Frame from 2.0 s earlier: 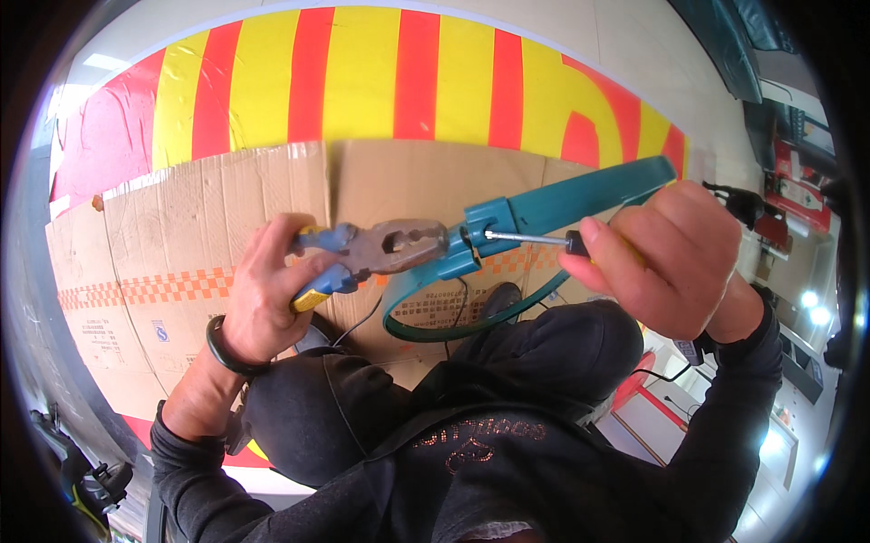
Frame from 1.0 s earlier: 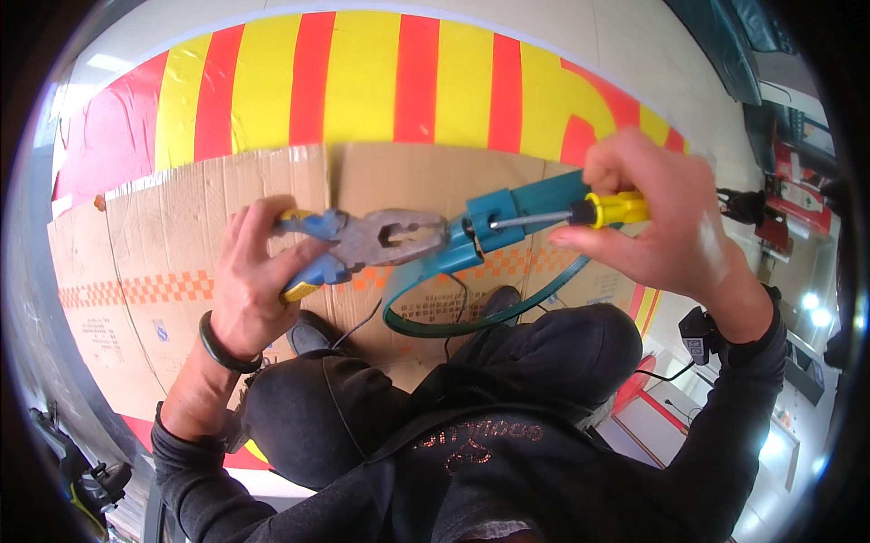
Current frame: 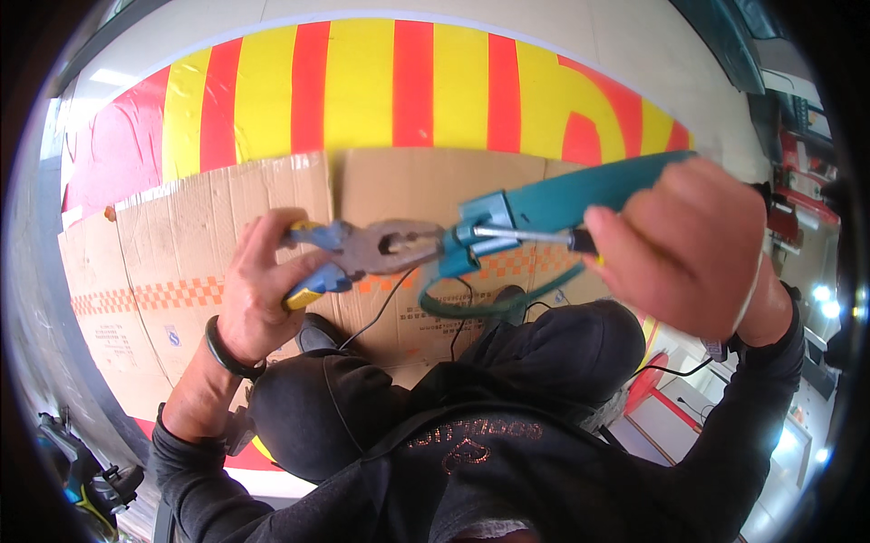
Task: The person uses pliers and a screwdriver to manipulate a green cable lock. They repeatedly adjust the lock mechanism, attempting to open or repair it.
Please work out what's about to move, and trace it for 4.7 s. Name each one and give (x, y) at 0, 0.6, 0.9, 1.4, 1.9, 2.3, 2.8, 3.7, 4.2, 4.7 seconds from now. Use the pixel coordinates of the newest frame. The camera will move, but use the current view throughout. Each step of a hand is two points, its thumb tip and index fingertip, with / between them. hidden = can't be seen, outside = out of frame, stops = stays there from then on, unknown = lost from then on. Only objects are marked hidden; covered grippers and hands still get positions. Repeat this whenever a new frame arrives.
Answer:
pliers with blue and yellow handles: (360, 251) (331, 273) (331, 285) (469, 311) (487, 307) (486, 295) (487, 299) (478, 303) (471, 299) (479, 303)
yellow-handled screwdriver: (579, 240) (558, 288) (571, 307) (629, 343) (612, 352) (609, 340) (603, 347) (615, 346) (607, 344) (608, 342)
teal plastic ring with screw clasp: (472, 235) (442, 285) (451, 302) (574, 334) (573, 326) (569, 321) (566, 327) stops
left hand: (309, 280)/(328, 254) (310, 283)/(313, 270) (309, 282)/(312, 268) (390, 287)/(423, 271) (422, 288)/(455, 275) (417, 276)/(445, 263) (425, 284)/(450, 268) (414, 286)/(437, 269) (410, 290)/(431, 270) (413, 291)/(439, 274)
right hand: (607, 250)/(604, 221) (573, 305)/(588, 275) (597, 321)/(619, 301) (627, 352)/(641, 337) (604, 359)/(633, 351) (607, 350)/(628, 344) (602, 356)/(618, 359) (620, 344)/(632, 359) (607, 357)/(623, 349) (609, 359)/(624, 354)

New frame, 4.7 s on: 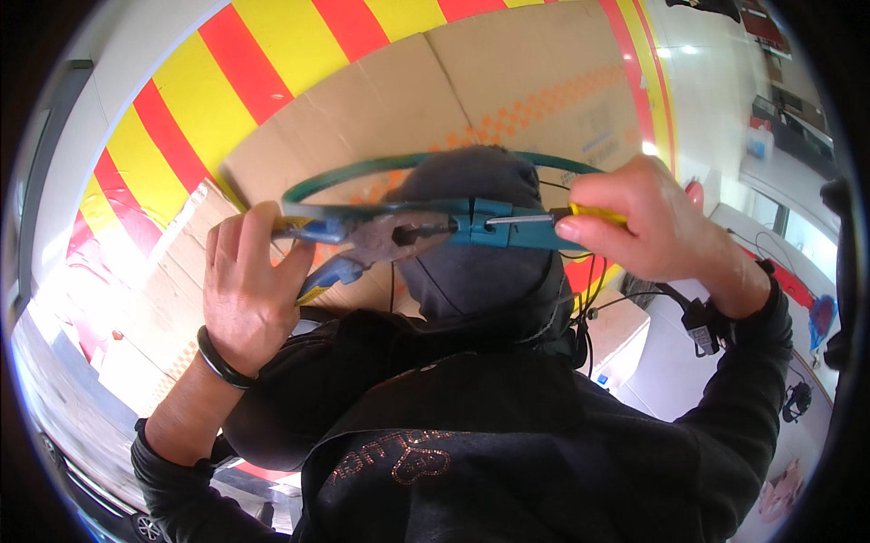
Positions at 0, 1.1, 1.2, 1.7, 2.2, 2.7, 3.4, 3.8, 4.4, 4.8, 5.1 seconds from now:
pliers with blue and yellow handles: (367, 240) (366, 241) (366, 241) (368, 235) (363, 238) (370, 235) (366, 233) (365, 235) (351, 245) (323, 256) (318, 274)
yellow-handled screwdriver: (561, 214) (566, 212) (565, 214) (566, 216) (559, 226) (571, 204) (562, 201) (563, 221) (575, 254) (551, 244) (559, 215)
teal plastic ring with screw clasp: (476, 223) (471, 217) (469, 216) (472, 218) (466, 214) (476, 217) (472, 212) (472, 218) (463, 223) (414, 238) (444, 236)
left hand: (288, 269)/(298, 240) (285, 272)/(291, 245) (285, 272)/(291, 245) (286, 268)/(295, 243) (292, 278)/(300, 255) (291, 261)/(296, 239) (296, 265)/(299, 244) (296, 266)/(300, 246) (296, 274)/(297, 253) (291, 273)/(293, 254) (287, 280)/(294, 260)
right hand: (569, 240)/(596, 223) (606, 221)/(626, 210) (602, 222)/(622, 210) (586, 231)/(604, 214) (576, 232)/(593, 211) (584, 219)/(615, 204) (566, 221)/(609, 190) (583, 234)/(609, 225) (586, 279)/(623, 255) (573, 255)/(602, 214) (588, 241)/(609, 197)

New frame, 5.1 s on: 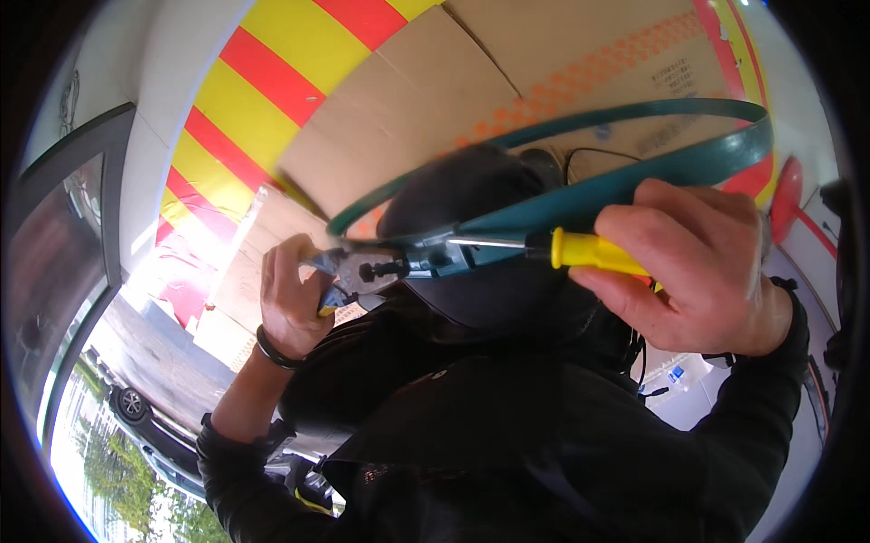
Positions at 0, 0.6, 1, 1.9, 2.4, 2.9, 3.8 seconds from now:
pliers with blue and yellow handles: (349, 274) (355, 274) (358, 266) (376, 264) (384, 254) (387, 252) (389, 250)
yellow-handled screwdriver: (544, 246) (549, 239) (544, 242) (567, 244) (569, 228) (575, 226) (578, 200)
teal plastic ring with screw clasp: (435, 255) (450, 250) (444, 247) (465, 244) (466, 235) (470, 235) (472, 229)
right hand: (591, 274)/(609, 229) (612, 271)/(617, 218) (595, 264)/(605, 223) (591, 273)/(613, 242) (585, 232)/(610, 211) (590, 232)/(602, 203) (601, 213)/(632, 184)

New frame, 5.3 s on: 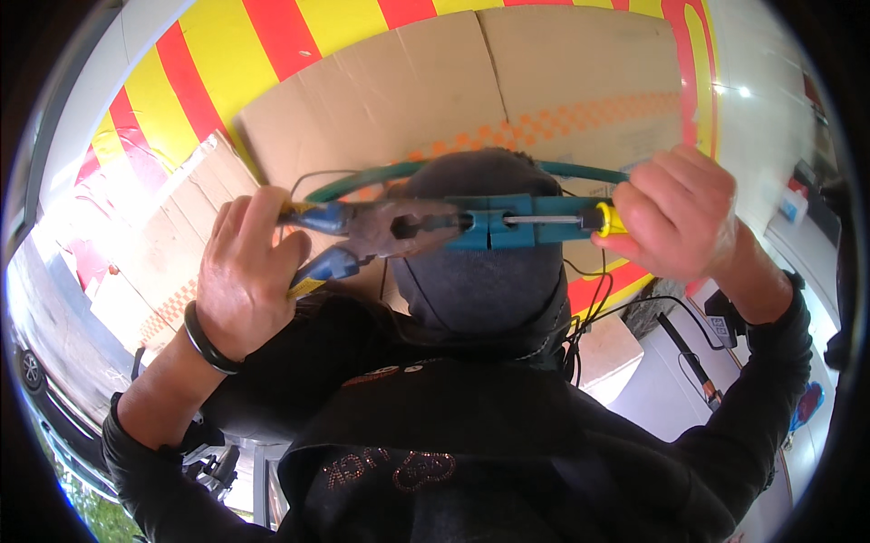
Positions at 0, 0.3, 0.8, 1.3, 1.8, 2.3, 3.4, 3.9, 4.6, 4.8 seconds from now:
yellow-handled screwdriver: (593, 220) (607, 225) (597, 219) (597, 229) (601, 224) (602, 227) (595, 219) (600, 231) (600, 238) (602, 242)
teal plastic ring with screw clasp: (492, 223) (510, 229) (495, 222) (500, 228) (500, 224) (502, 225) (494, 221) (500, 225) (507, 230) (506, 231)
right hand: (606, 239)/(639, 218) (608, 245)/(642, 238) (611, 228)/(632, 204) (599, 252)/(630, 247) (604, 240)/(637, 230) (598, 234)/(646, 221) (592, 230)/(629, 212) (603, 249)/(644, 242) (597, 254)/(636, 249) (598, 259)/(636, 253)

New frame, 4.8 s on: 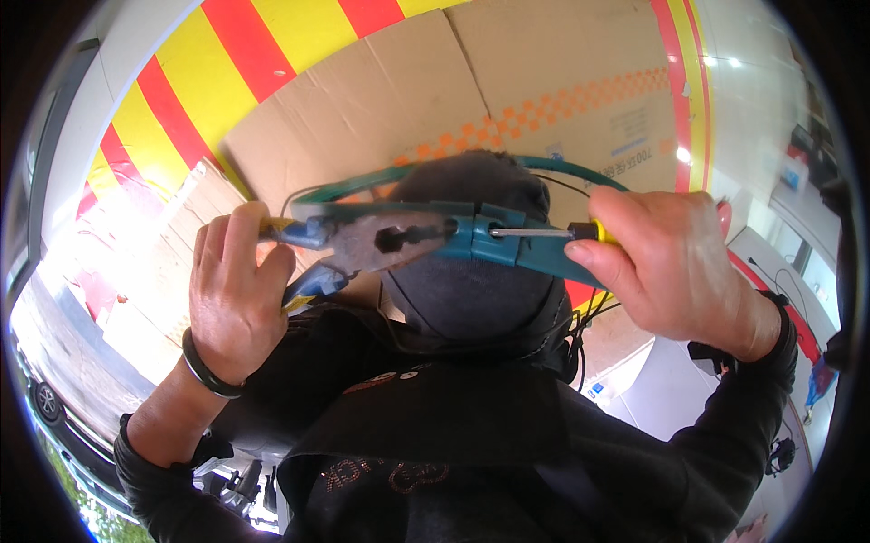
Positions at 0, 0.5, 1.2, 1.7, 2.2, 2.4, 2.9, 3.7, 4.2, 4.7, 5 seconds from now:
pliers with blue and yellow handles: (352, 244) (342, 238) (330, 244) (336, 243) (333, 246) (322, 247) (305, 256) (309, 250) (313, 249) (306, 262) (310, 269)
yellow-handled screwdriver: (582, 233) (579, 214) (573, 212) (572, 214) (576, 216) (567, 217) (546, 222) (552, 209) (560, 209) (602, 220) (575, 216)
teal plastic ring with screw clasp: (478, 232) (467, 221) (465, 225) (466, 225) (465, 227) (452, 228) (432, 233) (434, 224) (441, 223) (382, 255) (430, 239)
left hand: (268, 270)/(273, 254) (269, 271)/(274, 256) (271, 276)/(275, 252) (269, 275)/(274, 253) (267, 276)/(273, 253) (267, 278)/(273, 256) (269, 283)/(276, 257) (272, 280)/(276, 254) (265, 262)/(281, 236) (296, 267)/(296, 242) (309, 266)/(306, 239)
right hand: (580, 252)/(620, 241) (581, 231)/(623, 218) (574, 227)/(618, 217) (577, 230)/(618, 220) (580, 232)/(623, 222) (575, 236)/(618, 219) (579, 252)/(608, 221) (572, 237)/(608, 211) (573, 237)/(613, 212) (598, 230)/(650, 196) (584, 243)/(629, 213)

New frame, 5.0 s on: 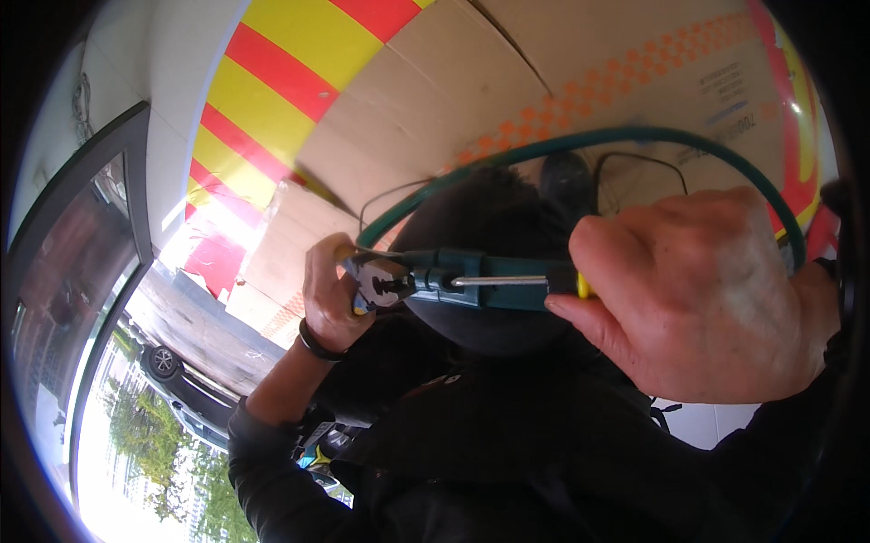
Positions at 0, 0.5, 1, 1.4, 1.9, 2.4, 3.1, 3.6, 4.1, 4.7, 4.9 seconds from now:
pliers with blue and yellow handles: (370, 282) (378, 279) (387, 268) (389, 268) (387, 271) (384, 273) (406, 262) (406, 263) (440, 243) (458, 206) (461, 205)
yellow-handled screwdriver: (563, 280) (567, 272) (571, 277) (578, 280) (575, 282) (567, 271) (555, 259) (582, 251) hidden hidden hidden
teal plastic ring with screw clasp: (442, 277) (459, 274) (466, 267) (471, 269) (469, 272) (468, 272) (473, 261) (482, 260) (503, 238) (553, 205) (555, 208)
left hand: (370, 278)/(362, 258) (366, 285)/(356, 269) (363, 283)/(356, 265) (362, 283)/(358, 261) (362, 287)/(355, 267) (352, 292)/(349, 274) (355, 297)/(354, 279) (353, 296)/(353, 281) (393, 283)/(391, 265) (411, 266)/(406, 256) (414, 259)/(408, 253)
right hand: (585, 303)/(628, 287) (583, 294)/(629, 275) (575, 298)/(622, 286) (579, 301)/(625, 289) (581, 302)/(627, 294) (580, 299)/(617, 280) (569, 280)/(580, 227) (578, 287)/(642, 274) (627, 226)/(658, 238) (620, 173)/(628, 161) (622, 199)/(656, 233)

